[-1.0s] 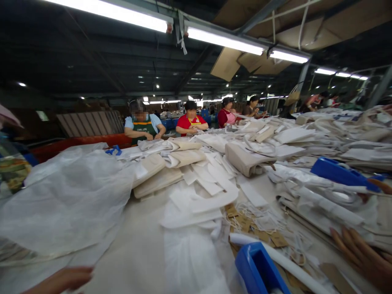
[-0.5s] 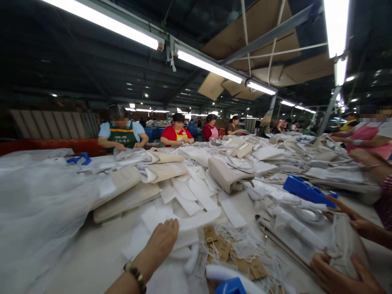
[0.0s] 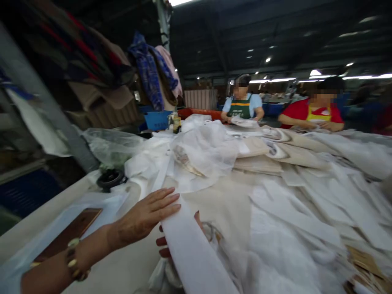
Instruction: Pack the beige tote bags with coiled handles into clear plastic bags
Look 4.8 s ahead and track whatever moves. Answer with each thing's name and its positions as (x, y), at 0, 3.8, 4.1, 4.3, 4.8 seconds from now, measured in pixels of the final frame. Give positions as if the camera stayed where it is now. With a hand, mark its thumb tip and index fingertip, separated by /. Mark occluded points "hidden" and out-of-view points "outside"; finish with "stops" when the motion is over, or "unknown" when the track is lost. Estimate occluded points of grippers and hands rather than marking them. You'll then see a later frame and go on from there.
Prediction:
beige tote bag with wrapped, coiled handles: (205, 274) outside outside outside outside
white foam strip: (193, 252) outside outside outside (187, 293)
left hand: (161, 211)/(178, 206) (189, 234)/(190, 247) (167, 256)/(177, 251) (122, 291)/(146, 276) outside
right hand: (193, 212)/(160, 232) (157, 267)/(162, 234) (169, 269)/(170, 253) (173, 271)/(173, 259) (170, 273)/(172, 263)

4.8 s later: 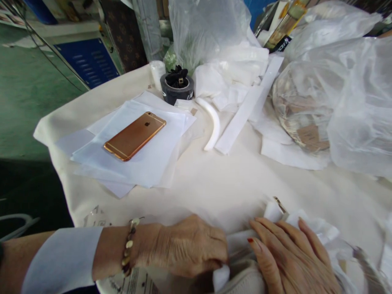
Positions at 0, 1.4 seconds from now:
beige tote bag with wrapped, coiled handles: (251, 279) outside
left hand: (218, 265)/(217, 285) (239, 255)/(224, 247)
right hand: (255, 259)/(249, 239) (269, 280)/(262, 254)

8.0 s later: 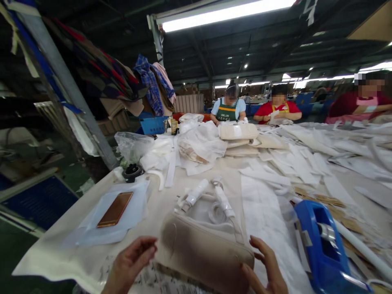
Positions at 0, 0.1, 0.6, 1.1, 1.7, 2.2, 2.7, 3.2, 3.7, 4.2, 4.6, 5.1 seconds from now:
beige tote bag with wrapped, coiled handles: (205, 245) (203, 243) (204, 238) (207, 235) (205, 231) (205, 228) (203, 228) (204, 234) (204, 237) (199, 235) (198, 234) (201, 238)
left hand: (155, 240)/(157, 230) (162, 234)/(160, 215) (173, 210)/(177, 212) (181, 214)/(186, 218) (182, 212)/(184, 217) (181, 205)/(183, 215) (179, 219)/(183, 211) (177, 217)/(175, 221) (178, 216)/(178, 221) (178, 216)/(179, 218) (188, 204)/(183, 204) (189, 200)/(187, 195)
right hand: (245, 257)/(249, 235) (241, 253)/(245, 230) (240, 233)/(235, 233) (237, 230)/(238, 242) (235, 231)/(233, 240) (234, 231)/(231, 243) (234, 239)/(226, 237) (234, 229)/(230, 236) (230, 235)/(228, 233) (228, 248)/(229, 246) (224, 229)/(225, 240) (224, 230)/(226, 241)

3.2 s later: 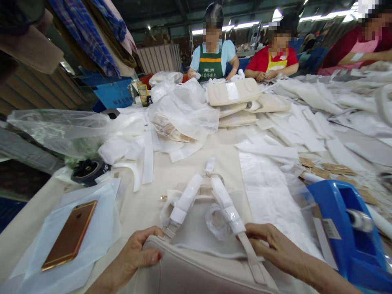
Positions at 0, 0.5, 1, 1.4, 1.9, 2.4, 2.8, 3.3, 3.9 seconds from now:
left hand: (159, 254)/(160, 247) (159, 255)/(164, 249) (161, 251)/(165, 243) (176, 220)/(170, 213) (177, 209)/(173, 199) (184, 219)/(185, 211) (187, 204)/(185, 203) (213, 221)/(213, 212) (206, 221)/(208, 205)
right hand: (245, 242)/(241, 250) (240, 244)/(236, 242) (244, 280)/(240, 262) (234, 250)/(234, 254) (235, 253)/(236, 255) (233, 252)/(235, 256) (232, 248)/(235, 252) (230, 240)/(238, 243) (223, 203)/(226, 214)

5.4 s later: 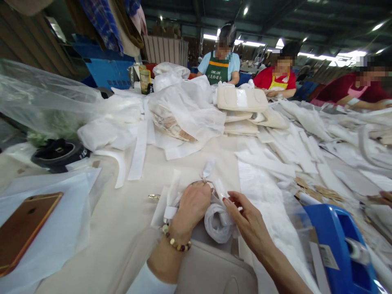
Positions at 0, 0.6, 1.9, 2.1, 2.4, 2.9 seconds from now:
left hand: (207, 191)/(209, 195) (231, 230)/(231, 210) (225, 233)/(234, 221) (225, 232)/(234, 222) (224, 234)/(233, 224) (225, 236)/(232, 227)
right hand: (227, 201)/(226, 198) (222, 194)/(227, 191) (225, 183)/(228, 189) stops

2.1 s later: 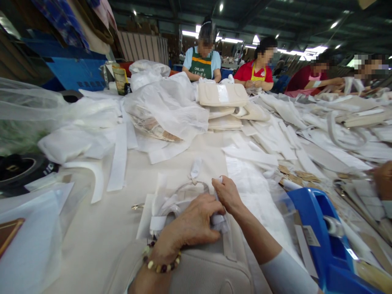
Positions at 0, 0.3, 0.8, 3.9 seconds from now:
beige tote bag with wrapped, coiled handles: (187, 261) (187, 262) (189, 262) (178, 233)
left hand: (216, 231)/(224, 220) (216, 233)/(223, 222) (217, 235)/(223, 225) (186, 191)/(187, 197)
right hand: (214, 181)/(217, 186) (213, 181)/(216, 186) (214, 180)/(217, 187) outside

